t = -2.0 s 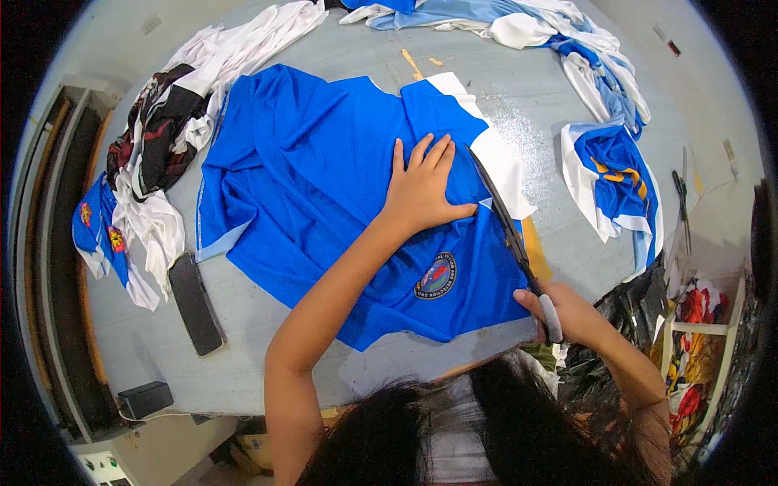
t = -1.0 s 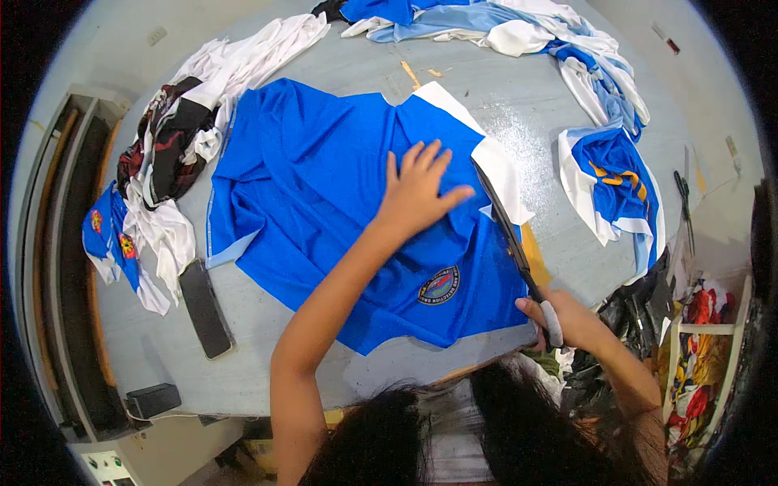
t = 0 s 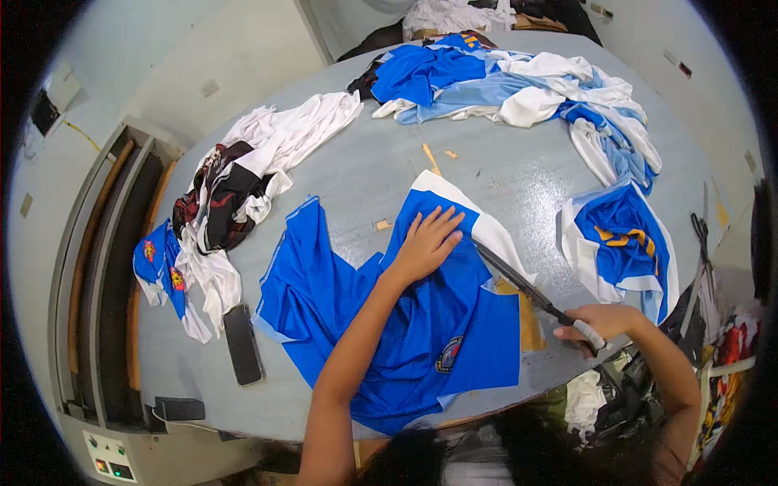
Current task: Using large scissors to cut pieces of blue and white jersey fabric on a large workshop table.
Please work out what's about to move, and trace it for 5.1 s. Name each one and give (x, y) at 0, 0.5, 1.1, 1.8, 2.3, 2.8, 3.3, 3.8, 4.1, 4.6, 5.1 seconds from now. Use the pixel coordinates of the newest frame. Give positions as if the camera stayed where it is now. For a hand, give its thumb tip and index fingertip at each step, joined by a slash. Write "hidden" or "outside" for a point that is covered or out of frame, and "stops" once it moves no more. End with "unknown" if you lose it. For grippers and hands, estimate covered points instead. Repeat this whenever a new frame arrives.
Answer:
large black scissors with wrapped handle: (540, 299) (510, 302) (496, 298) (494, 294) (494, 294) (496, 293) (497, 291) (488, 281) (480, 277) stops
blue jersey panel with round badge: (395, 313) (391, 315) (386, 316) (384, 317) (384, 318) (383, 320) (383, 321) (384, 322) (382, 321) stops
left hand: (458, 235)/(456, 213) (467, 268)/(452, 215) (469, 269)/(445, 210) (471, 271)/(435, 213) unknown
right hand: (555, 333)/(574, 339) (512, 340)/(534, 356) (490, 330)/(519, 359) (492, 326)/(516, 353) (494, 332)/(513, 347) (496, 336)/(514, 340) (500, 338)/(520, 343) (483, 322)/(510, 342) (470, 306)/(504, 342) (466, 313)/(498, 337) (470, 310)/(494, 331)

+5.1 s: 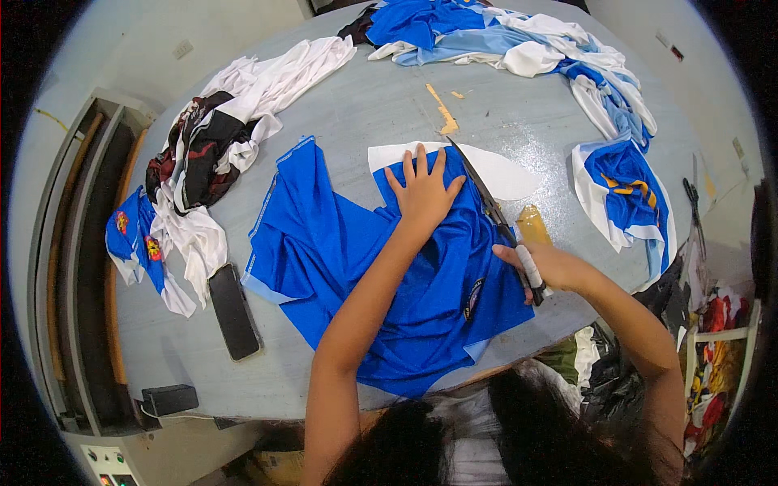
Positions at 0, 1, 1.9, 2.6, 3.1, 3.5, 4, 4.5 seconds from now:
large black scissors with wrapped handle: (496, 217) (498, 219) (650, 259) (603, 259) (589, 282) (572, 303) (569, 308) (554, 302)
blue jersey panel with round badge: (387, 271) (387, 272) (379, 255) (408, 255) (375, 259) (383, 283) (371, 281) (377, 278)
curved white fabric offcut: (502, 175) (502, 175) (633, 301) hidden hidden hidden hidden hidden
left hand: (463, 181)/(441, 151) (463, 184)/(437, 154) (573, 314)/(582, 290) (507, 155)/(496, 137) (399, 195)/(377, 168) (476, 307)/(460, 259) (423, 192)/(407, 163) (466, 235)/(451, 195)
right hand: (497, 250)/(515, 274) (499, 256)/(521, 281) (639, 311)/(635, 310) (596, 315)/(601, 315) (597, 333)/(590, 328) (592, 368)/(589, 353) (583, 371)/(584, 354) (579, 355)/(584, 347)

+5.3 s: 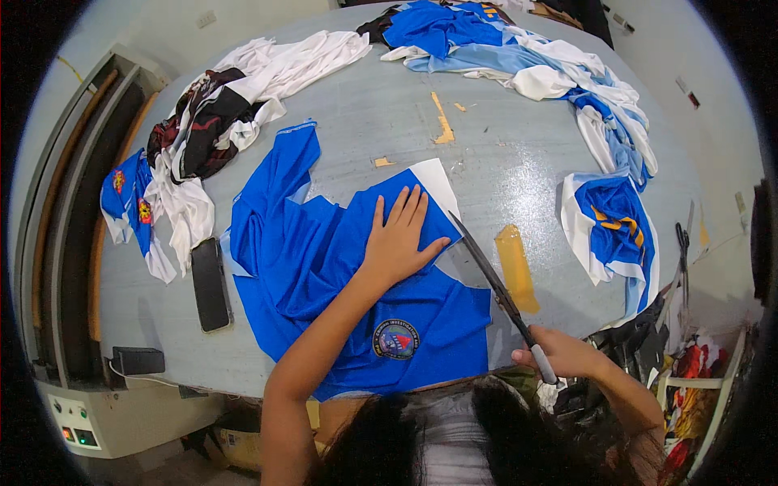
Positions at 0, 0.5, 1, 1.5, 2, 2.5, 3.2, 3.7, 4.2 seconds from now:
large black scissors with wrapped handle: (504, 299) (506, 298) (510, 301) (499, 280) (498, 281) (491, 272) (480, 258) (472, 247) (490, 251)
right hand: (513, 357)/(531, 352) (513, 350)/(534, 348) (519, 350)/(539, 347) (510, 335)/(527, 325) (511, 332)/(530, 331) (500, 318)/(523, 316) (486, 293)/(522, 316) (480, 281)/(516, 307) (499, 290)/(528, 314)

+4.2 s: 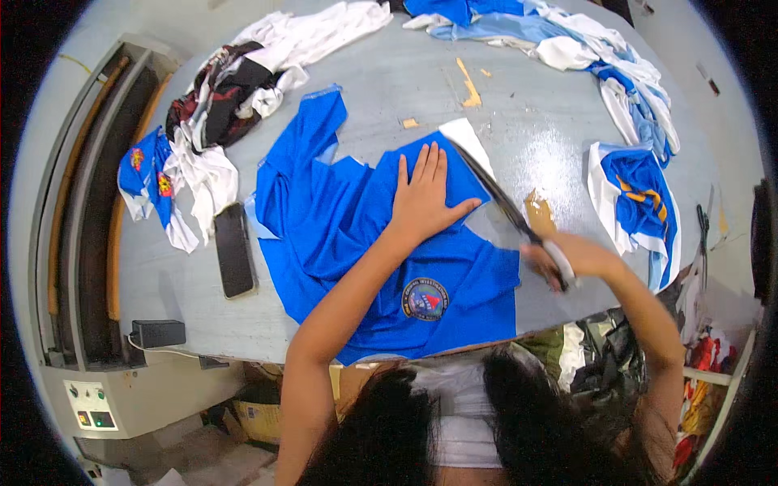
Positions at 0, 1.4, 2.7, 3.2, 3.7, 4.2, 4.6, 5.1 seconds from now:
large black scissors with wrapped handle: (512, 214) (587, 229) (679, 290) (665, 234) (678, 224) stops
blue jersey panel with round badge: (377, 237) (360, 230) (465, 5) stops
blue and white CIDG jersey fabric: (636, 199) (636, 199) (636, 210) (571, 206) (498, 242) (516, 252) (529, 234) (517, 189)
left hand: (472, 204)/(437, 153) (370, 231)/(358, 190) (569, 172)/(560, 152) (402, 147)/(392, 152) (293, 247)/(288, 245) (552, 161)/(549, 137) (550, 145)/(543, 143) (457, 87)/(439, 82)
right hand: (521, 254)/(548, 279) (583, 274)/(595, 256) (641, 325)/(648, 319) (657, 258)/(665, 255) (647, 228)/(653, 218) (609, 178)/(624, 156) (658, 91)/(655, 87) (583, 141)/(600, 110)

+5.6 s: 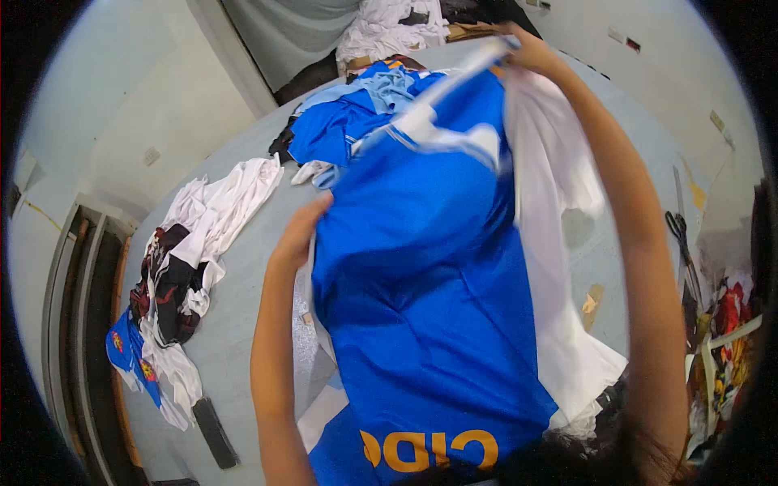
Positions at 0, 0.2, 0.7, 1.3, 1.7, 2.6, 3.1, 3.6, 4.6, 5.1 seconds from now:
large black scissors with wrapped handle: (653, 250) (653, 250) (653, 250) (653, 250) (653, 250) (653, 250) (643, 232) (668, 248) (542, 483) (555, 468)
blue and white CIDG jersey fabric: (432, 304) (429, 289) (443, 305) (444, 281) (447, 303) (436, 288) (445, 314) (431, 311) (442, 279) (448, 295)
left hand: (323, 200)/(334, 203) (296, 197)/(304, 200) (284, 246)/(281, 238) (331, 179)/(321, 171) (333, 312)/(316, 287) (316, 311)/(297, 289) (485, 377)/(492, 351) (532, 368)/(530, 331) (535, 352)/(545, 313) (524, 413)/(536, 348)
right hand: (511, 71)/(505, 45) (470, 113)/(468, 70) (564, 183)/(563, 161) (512, 138)/(514, 130) (575, 298)/(583, 261) (571, 268)/(574, 236) (651, 261)/(661, 253) (679, 269)/(670, 266) outside outside

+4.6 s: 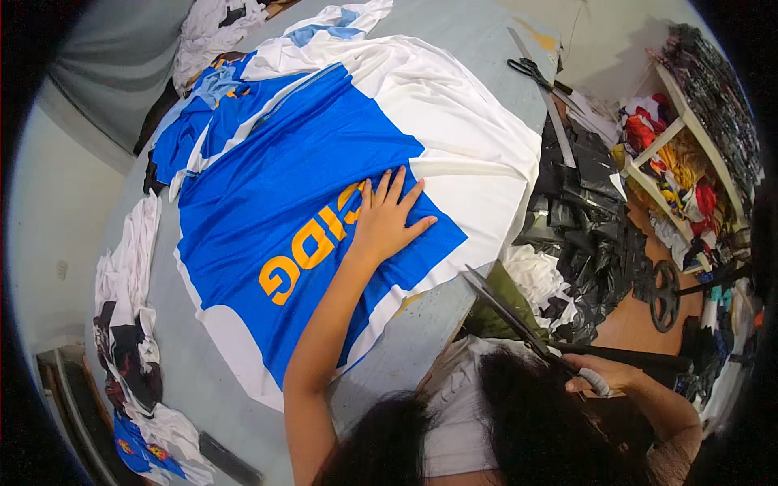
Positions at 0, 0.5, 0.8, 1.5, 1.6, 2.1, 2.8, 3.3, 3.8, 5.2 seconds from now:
large black scissors with wrapped handle: (532, 338) (536, 318) (535, 317) (538, 315) (539, 311) (534, 312) (536, 313) (535, 316) (522, 308) (518, 299)
blue and white CIDG jersey fabric: (314, 200) (321, 208) (323, 216) (329, 213) (326, 216) (324, 219) hidden hidden (324, 224) hidden
left hand: (432, 220)/(421, 184) (457, 277)/(428, 213) (458, 292)/(426, 221) (454, 302)/(426, 226) (455, 299)/(425, 229) (457, 292)/(426, 228) unknown
right hand: (564, 391)/(560, 371) (551, 371)/(554, 351) (555, 374)/(547, 344) (558, 361)/(562, 351) (562, 360)/(564, 342) (556, 365)/(558, 347) (557, 358)/(565, 347) (555, 361)/(562, 350) (541, 352)/(543, 337) (541, 347)/(552, 335)

